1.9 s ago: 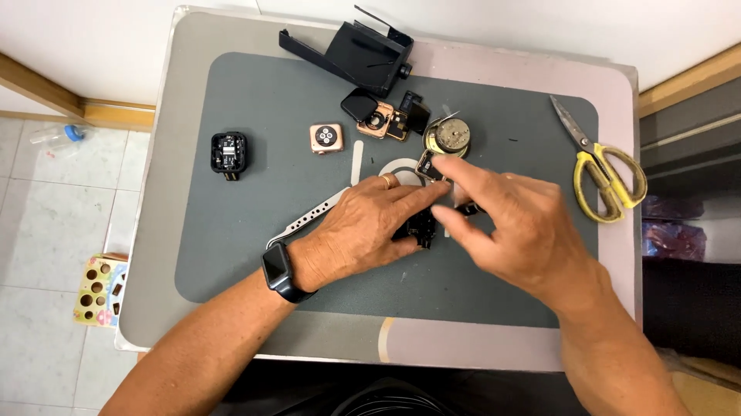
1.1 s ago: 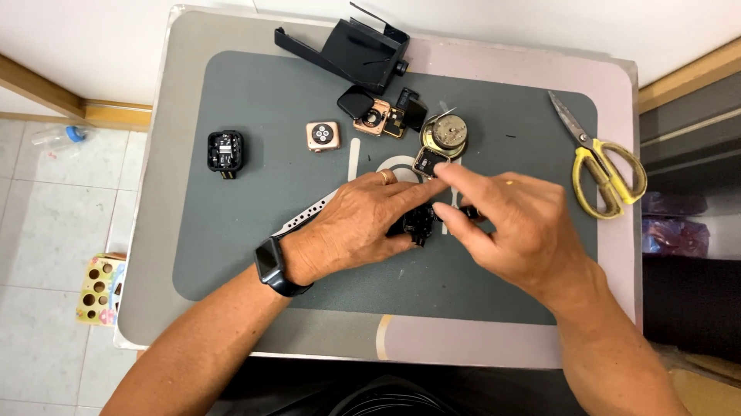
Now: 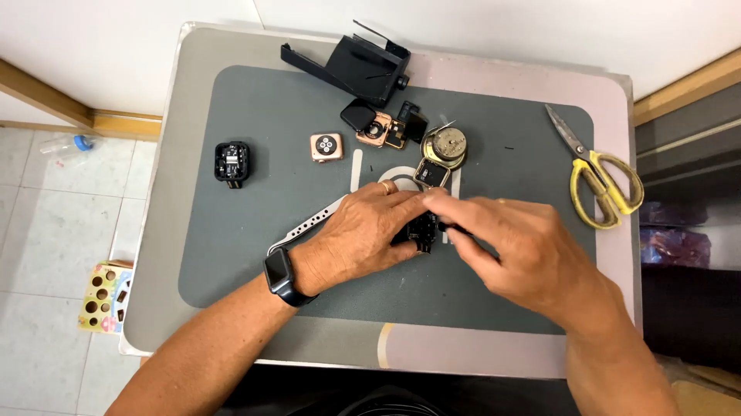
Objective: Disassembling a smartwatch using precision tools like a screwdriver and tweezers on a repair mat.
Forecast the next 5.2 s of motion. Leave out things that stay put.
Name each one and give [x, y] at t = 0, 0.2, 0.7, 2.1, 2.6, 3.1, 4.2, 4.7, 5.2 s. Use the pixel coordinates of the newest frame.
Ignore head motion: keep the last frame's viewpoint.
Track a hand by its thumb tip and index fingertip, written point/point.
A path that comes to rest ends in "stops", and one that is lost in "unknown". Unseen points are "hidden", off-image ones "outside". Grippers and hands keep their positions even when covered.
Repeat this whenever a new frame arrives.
black precision screwdriver: [465, 232] [459, 227] [473, 221] [462, 225] [480, 219] [463, 225] [479, 222] [484, 222] [458, 225]
right hand: [452, 225]/[435, 197] [452, 224]/[434, 197] [448, 212]/[447, 187] [458, 219]/[438, 190] [452, 213]/[453, 183] [456, 222]/[438, 192] [458, 216]/[472, 217] [460, 208]/[461, 200] [457, 225]/[437, 195]

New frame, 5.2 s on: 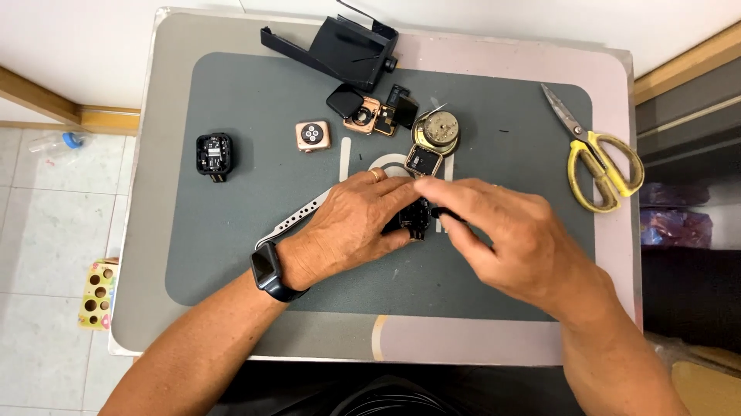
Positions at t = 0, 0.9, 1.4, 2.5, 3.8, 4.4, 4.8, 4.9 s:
black precision screwdriver: [448, 214] [453, 212] [466, 206] [448, 214] [466, 206] [472, 205] [453, 212] [449, 215]
right hand: [447, 213]/[425, 183] [451, 214]/[428, 180] [452, 211]/[434, 177] [453, 210]/[426, 182] [451, 203]/[438, 175] [454, 207]/[437, 175] [460, 218]/[427, 183] [452, 217]/[425, 184]

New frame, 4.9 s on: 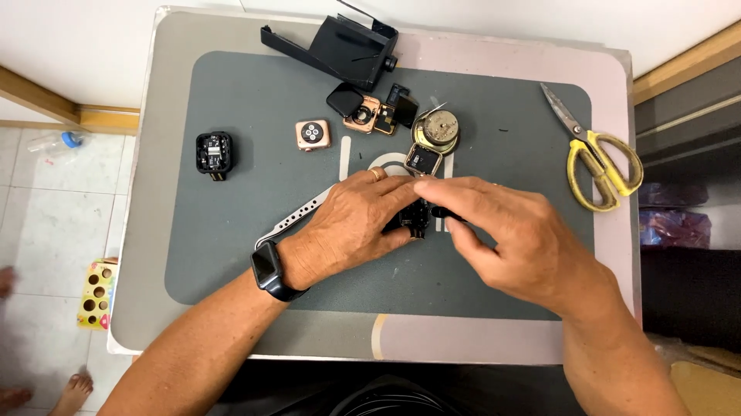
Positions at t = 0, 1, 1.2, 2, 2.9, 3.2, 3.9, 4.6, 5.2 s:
black precision screwdriver: [448, 214] [457, 209] [471, 208] [467, 209] [453, 211] [463, 210] [450, 214] stops
right hand: [452, 217]/[425, 183] [453, 209]/[431, 179] [447, 200]/[446, 178] [447, 206]/[437, 180] [453, 208]/[428, 185] [453, 207]/[433, 184] [453, 213]/[429, 188] [445, 212]/[430, 188] [451, 214]/[429, 185]

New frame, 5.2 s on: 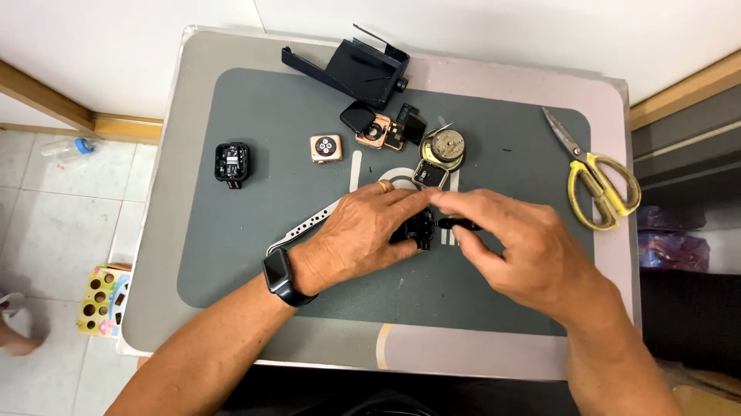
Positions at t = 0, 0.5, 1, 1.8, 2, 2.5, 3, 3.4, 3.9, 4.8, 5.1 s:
black precision screwdriver: [461, 224] [460, 197] [453, 204] [460, 203] [467, 208] [458, 203] [458, 203] [456, 200] [462, 200] [447, 204] [452, 207]
left hand: [414, 243]/[435, 190] [406, 233]/[433, 182] stops
right hand: [458, 225]/[438, 197] [440, 196]/[441, 188] [450, 207]/[443, 199] [451, 197]/[444, 193] [452, 198]/[457, 204] [452, 197]/[441, 196] [444, 199]/[433, 189] [447, 198]/[430, 182] [446, 206]/[439, 167] [450, 200]/[423, 184] [451, 203]/[444, 199]

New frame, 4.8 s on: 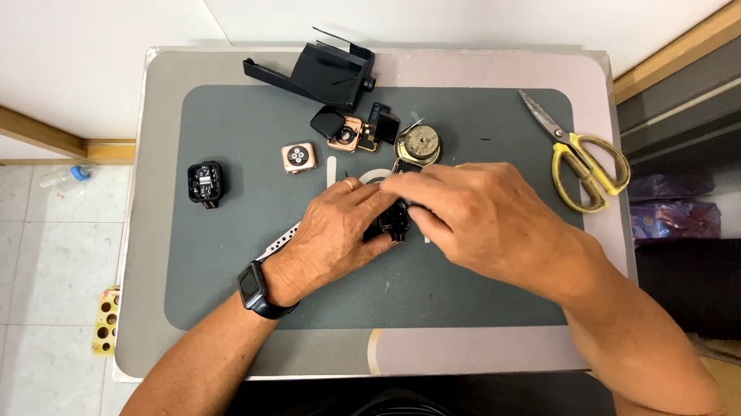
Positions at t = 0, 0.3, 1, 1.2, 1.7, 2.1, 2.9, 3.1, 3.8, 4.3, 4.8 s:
black precision screwdriver: [418, 206] [424, 208] [433, 213] [419, 215] [425, 210] [427, 207] [421, 207] [420, 207] [418, 207] [416, 208] [432, 209]
right hand: [421, 201]/[391, 188] [423, 204]/[415, 201] [416, 204]/[443, 218] [437, 210]/[400, 203] [423, 206]/[400, 198] [417, 208]/[409, 200] [415, 201]/[407, 197] [419, 208]/[384, 201] [420, 203]/[395, 191] [416, 204]/[373, 167] [409, 201]/[390, 159]

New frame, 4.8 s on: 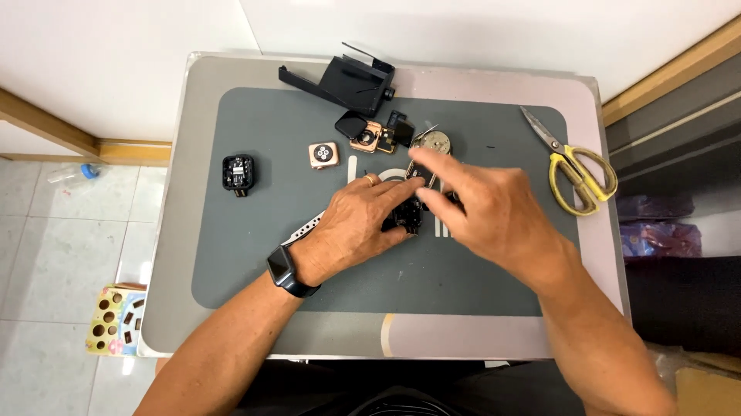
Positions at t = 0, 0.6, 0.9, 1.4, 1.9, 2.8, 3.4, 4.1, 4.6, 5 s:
black precision screwdriver: [449, 196] [436, 194] [435, 198] [441, 197] [447, 195] [446, 197] [456, 197] [467, 193] stops
right hand: [428, 191]/[415, 151] [437, 197]/[406, 157] [433, 196]/[407, 168] [440, 200]/[410, 167] [441, 200]/[420, 162] [438, 206]/[422, 159] [444, 205]/[432, 153] [459, 194]/[445, 155] [457, 193]/[441, 159] [458, 192]/[442, 161]

